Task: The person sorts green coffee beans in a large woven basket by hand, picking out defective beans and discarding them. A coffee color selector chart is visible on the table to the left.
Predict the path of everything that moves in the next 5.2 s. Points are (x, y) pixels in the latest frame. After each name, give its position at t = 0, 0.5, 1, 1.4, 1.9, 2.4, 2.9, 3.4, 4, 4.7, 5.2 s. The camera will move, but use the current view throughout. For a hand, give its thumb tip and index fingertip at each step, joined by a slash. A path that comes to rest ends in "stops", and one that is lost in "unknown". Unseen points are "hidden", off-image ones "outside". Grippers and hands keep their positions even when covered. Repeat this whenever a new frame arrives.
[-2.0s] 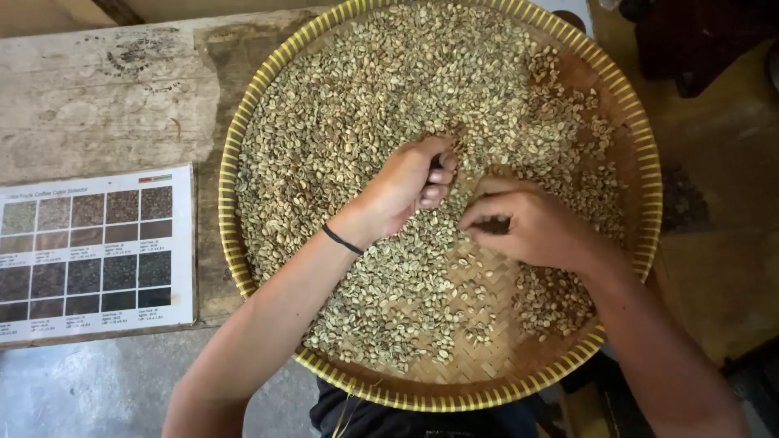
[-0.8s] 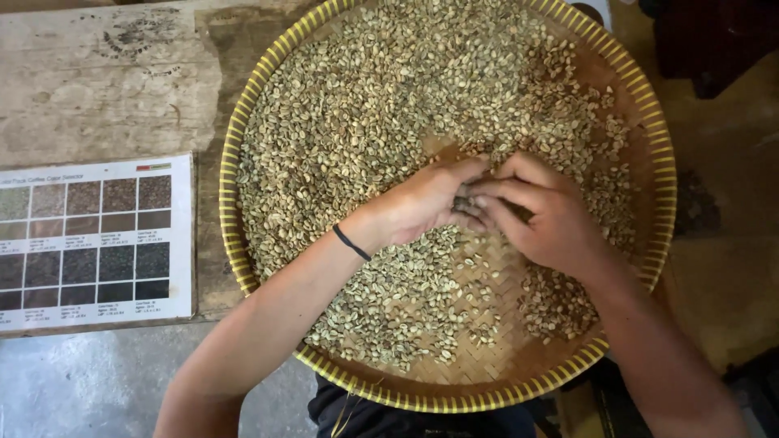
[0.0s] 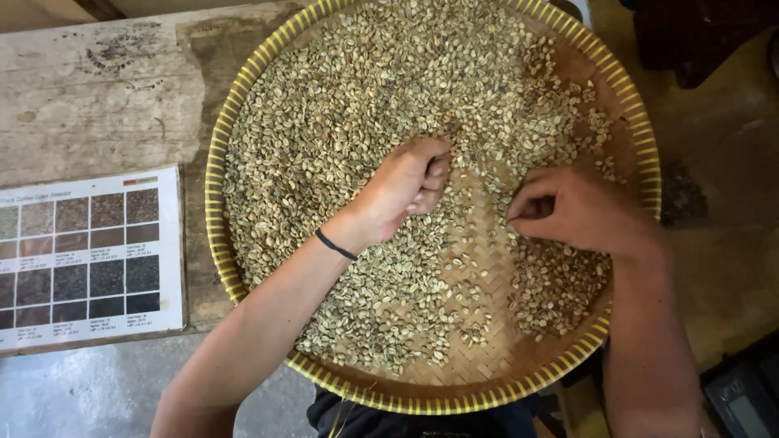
handful of dark defective coffee beans: (435, 196) (435, 194) (456, 208) (432, 174) (441, 191) (451, 205) (413, 152) (430, 184) (414, 160) (419, 180) (432, 193)
left hand: (445, 149)/(430, 175) (460, 159)/(455, 191) (467, 166)/(490, 201) (449, 154)/(436, 177) (453, 151)/(468, 173) (458, 151)/(487, 187) (414, 128)/(420, 151) (438, 151)/(456, 164) (416, 133)/(424, 153) (415, 136)/(438, 151) (435, 140)/(468, 164)
right hand: (513, 232)/(511, 227) (504, 232)/(499, 223) (504, 188)/(487, 183) (502, 205)/(499, 195) (496, 196)/(505, 192) (486, 191)/(481, 190) (499, 187)/(490, 183) (493, 184)/(491, 179) (484, 160)/(478, 155) (479, 144)/(477, 144) (485, 149)/(473, 151)

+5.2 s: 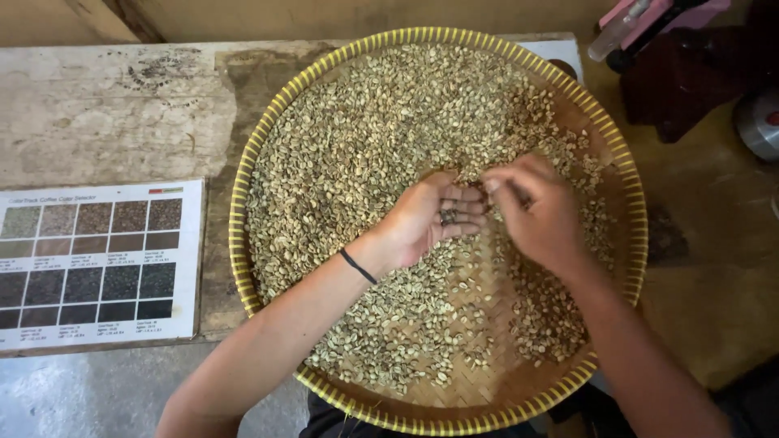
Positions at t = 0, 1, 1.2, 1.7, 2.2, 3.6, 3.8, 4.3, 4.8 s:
handful of dark defective coffee beans: (447, 218) (403, 153) (408, 149) (447, 157) hidden hidden hidden hidden hidden
pile of green coffee beans: (399, 196) (420, 191) (436, 191) (437, 192) (437, 192) (425, 203) (414, 201) stops
left hand: (453, 171)/(480, 194) (405, 140)/(421, 112) (404, 131)/(418, 111) (430, 125)/(456, 112) (561, 200)/(541, 122) (532, 247)/(520, 188) (518, 247)/(520, 196) (423, 171)/(405, 127) (399, 130)/(377, 100)
right hand: (497, 181)/(487, 182) (386, 240)/(381, 199) (400, 230)/(404, 213) (496, 128)/(457, 138) (509, 139)/(451, 134) outside/(767, 164) (611, 203)/(596, 177) (453, 178)/(476, 128) (392, 245)/(387, 204)

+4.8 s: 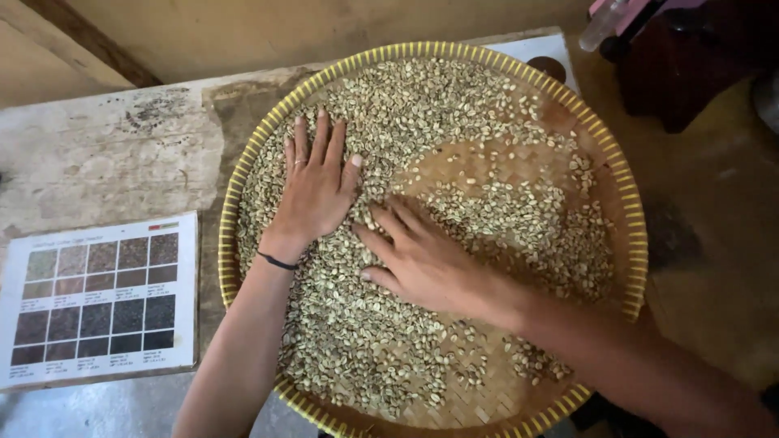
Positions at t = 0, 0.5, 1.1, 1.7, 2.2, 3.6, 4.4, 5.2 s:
left hand: (362, 154)/(343, 124) (361, 158)/(341, 126) (347, 158)/(363, 142) (384, 174)/(378, 162) (388, 177)/(382, 166) (410, 178)/(406, 175) (296, 148)/(304, 142) (337, 136)/(335, 135)
right hand: (362, 270)/(359, 228) (447, 176)/(422, 175) (444, 150)/(442, 145) (445, 144)/(448, 145) (435, 151)/(437, 149) (419, 175)/(409, 169) (630, 149)/(627, 139) (764, 190)/(757, 188)

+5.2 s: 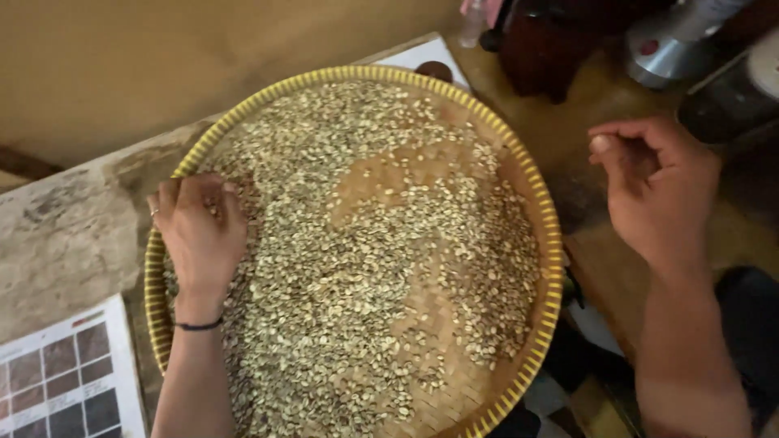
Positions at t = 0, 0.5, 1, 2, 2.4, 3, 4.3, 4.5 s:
left hand: (224, 189)/(222, 189) (301, 206)/(304, 202) (333, 233)/(341, 232) (328, 255)/(338, 247) (231, 211)/(212, 179) (242, 204)/(222, 178) (296, 211)/(295, 198) (289, 208)/(289, 197)
right hand: (604, 136)/(598, 136) (610, 146)/(617, 146) (401, 236)/(389, 224) (604, 139)/(603, 134) (487, 155)/(478, 148) (342, 150)/(334, 142) (309, 206)/(297, 193) (306, 208)/(290, 197)

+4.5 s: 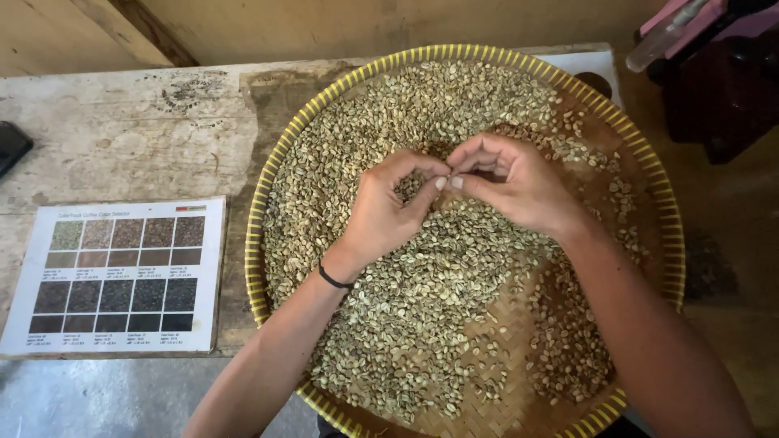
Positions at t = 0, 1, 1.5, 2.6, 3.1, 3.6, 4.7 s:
pile of green coffee beans: (424, 219) (424, 219) (424, 219) (416, 232) (421, 229) (433, 228) (450, 234)
left hand: (444, 181)/(451, 171) (472, 214)/(483, 203) (514, 287)/(531, 271) (333, 123)/(342, 107) (352, 137)/(354, 120) (374, 158)/(365, 128) (509, 235)/(475, 170)
right hand: (460, 187)/(450, 171) (507, 219)/(509, 215) (724, 275)/(744, 266) (385, 159)/(368, 132) (435, 258)/(424, 239) (535, 175)/(512, 164) (552, 149)/(528, 140)

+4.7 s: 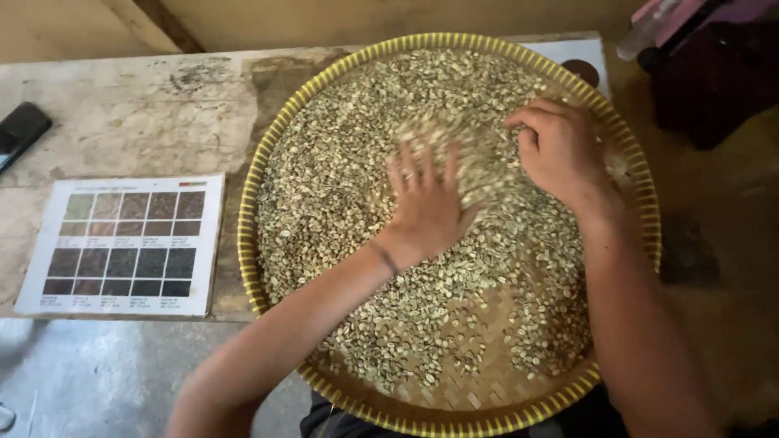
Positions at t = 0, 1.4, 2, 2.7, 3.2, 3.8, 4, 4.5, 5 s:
right hand: (526, 127)/(505, 120) (481, 156)/(484, 170) (448, 166)/(432, 145) (461, 148)/(449, 140) (468, 143)/(455, 135) (440, 170)/(415, 164) (431, 177)/(412, 172) (406, 205)/(404, 203) (404, 203)/(405, 199)

